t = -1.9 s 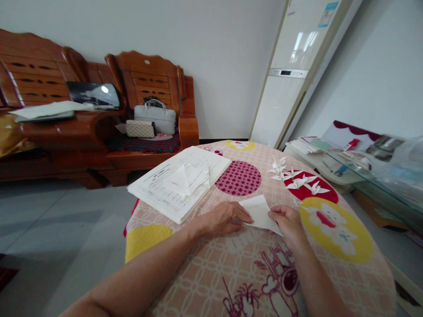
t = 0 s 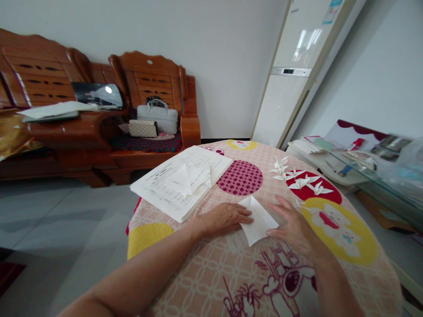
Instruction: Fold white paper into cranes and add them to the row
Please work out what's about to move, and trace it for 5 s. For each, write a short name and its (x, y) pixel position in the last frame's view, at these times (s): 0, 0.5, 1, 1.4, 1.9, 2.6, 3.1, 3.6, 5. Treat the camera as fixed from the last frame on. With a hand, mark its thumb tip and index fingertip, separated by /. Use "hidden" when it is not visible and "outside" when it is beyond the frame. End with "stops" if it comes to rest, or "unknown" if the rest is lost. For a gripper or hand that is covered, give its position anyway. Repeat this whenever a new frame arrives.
left hand: (242, 226)/(255, 224) (243, 222)/(240, 224) (239, 210)/(231, 216) (236, 211)/(232, 213) stops
right hand: (269, 231)/(266, 204) (265, 229)/(266, 238) (262, 222)/(271, 232) (261, 220)/(265, 228) (262, 219)/(265, 226) (261, 218)/(264, 226) (261, 218)/(264, 226) (261, 219)/(263, 226) (264, 224)/(266, 225)

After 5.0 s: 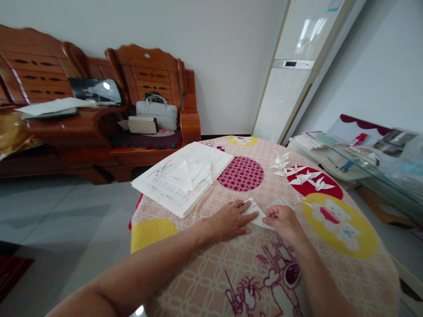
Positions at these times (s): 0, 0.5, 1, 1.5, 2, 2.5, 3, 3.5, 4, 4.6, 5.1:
small white square paper: (255, 213) (255, 214) (255, 214) (252, 211) (247, 212) (248, 211) (252, 210) (256, 199) (247, 211) (256, 205) (259, 215)
left hand: (252, 233)/(260, 215) (252, 247)/(264, 226) (251, 248)/(264, 226) (250, 248)/(260, 224) (228, 241)/(231, 216) (222, 207)/(223, 197) (240, 211)/(242, 207) (242, 200)/(245, 188) (233, 205)/(233, 185) (250, 236)/(265, 203) (243, 217)/(258, 208)
right hand: (265, 219)/(266, 220) (280, 230)/(275, 227) (275, 229)/(273, 230) (263, 219)/(253, 208) (263, 219)/(253, 209) (264, 211)/(259, 204) (262, 213)/(260, 210) (272, 204)/(273, 209) (264, 211)/(267, 219) (265, 211)/(268, 218) (267, 214)/(272, 221)

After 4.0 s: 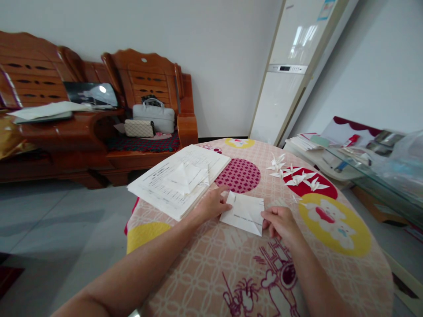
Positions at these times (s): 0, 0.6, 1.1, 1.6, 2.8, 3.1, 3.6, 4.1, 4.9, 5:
small white square paper: (245, 212) (253, 207) (257, 216) (251, 212) (248, 219) stops
left hand: (231, 207)/(230, 187) (248, 238)/(262, 204) (240, 219)/(255, 209) (240, 225)/(250, 220) (230, 209)/(228, 212) stops
right hand: (261, 212)/(264, 220) (262, 212)/(265, 219) (264, 215)/(269, 222) (251, 236)/(248, 220) (262, 222)/(267, 231) stops

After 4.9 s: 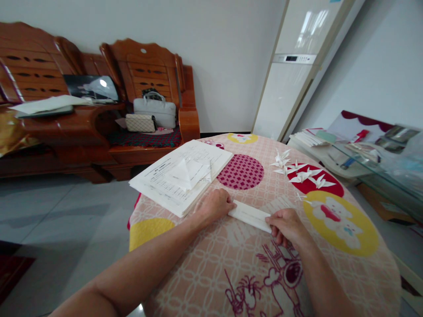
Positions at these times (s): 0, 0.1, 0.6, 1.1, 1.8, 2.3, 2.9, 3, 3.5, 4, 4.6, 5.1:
small white square paper: (250, 216) (250, 216) (252, 217) (255, 219) (251, 215) (254, 219) (255, 219) (252, 217) (247, 215) (254, 216) (254, 199) (254, 220)
left hand: (232, 204)/(229, 207) (232, 205)/(228, 207) (235, 208)/(242, 212) (239, 221)/(253, 222) (239, 226)/(253, 227) (239, 226)/(250, 227) (238, 227)/(252, 229) (239, 228)/(252, 229) (226, 223)/(238, 224) (242, 216)/(250, 199) (243, 199)/(241, 200) (245, 210)/(243, 212)
right hand: (267, 219)/(270, 227) (267, 219)/(270, 228) (267, 219)/(270, 227) (266, 218)/(269, 227) (258, 224)/(256, 225) (269, 234)/(269, 234) (268, 212)/(265, 214) (262, 216)/(260, 220) (260, 228)/(257, 229) (267, 206)/(268, 211) (275, 210)/(272, 190) (269, 215)/(258, 201)

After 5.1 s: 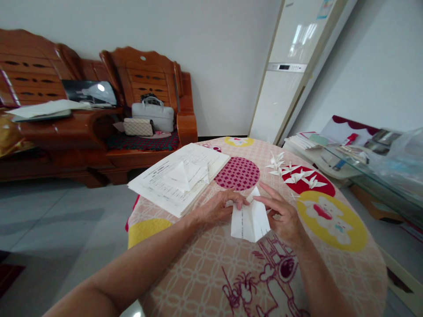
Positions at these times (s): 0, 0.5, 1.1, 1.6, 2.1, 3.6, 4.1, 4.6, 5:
left hand: (241, 209)/(239, 212) (240, 218)/(247, 221) (232, 222)/(245, 223) (234, 213)/(231, 217) (232, 205)/(227, 211) (230, 205)/(225, 213) (230, 205)/(225, 212) (228, 205)/(225, 208) (230, 206)/(237, 205)
right hand: (264, 214)/(254, 201) (264, 219)/(252, 215) (269, 232)/(252, 226) (262, 220)/(262, 227) (260, 213)/(264, 222) (262, 212)/(266, 223) (262, 212)/(266, 224) (262, 212)/(264, 222) (262, 212)/(264, 221)

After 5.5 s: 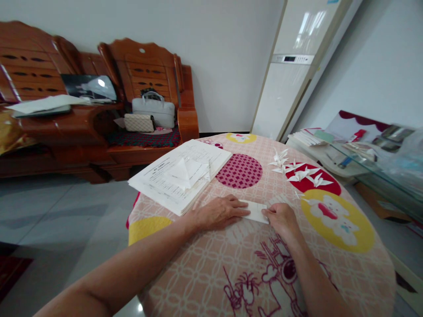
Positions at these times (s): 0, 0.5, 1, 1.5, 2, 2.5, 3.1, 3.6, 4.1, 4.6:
small white square paper: (253, 211) (253, 211) (249, 209) (252, 212) (245, 210) (249, 209) (248, 197) (249, 207) stops
left hand: (238, 219)/(251, 215) (241, 227)/(251, 218) (240, 227)/(250, 223) (240, 227)/(250, 223) (231, 221)/(236, 223) (236, 211)/(241, 190) (243, 193)/(239, 199) (240, 192)/(239, 186) (240, 198)/(237, 178) (242, 202)/(240, 180)
right hand: (264, 210)/(266, 219) (262, 207)/(260, 211) (256, 220)/(255, 222) (264, 214)/(264, 215) (255, 218)/(254, 218) (269, 200)/(270, 206) (266, 203)/(261, 200) (261, 204)/(261, 209) (261, 205)/(260, 208) (264, 201)/(262, 206)

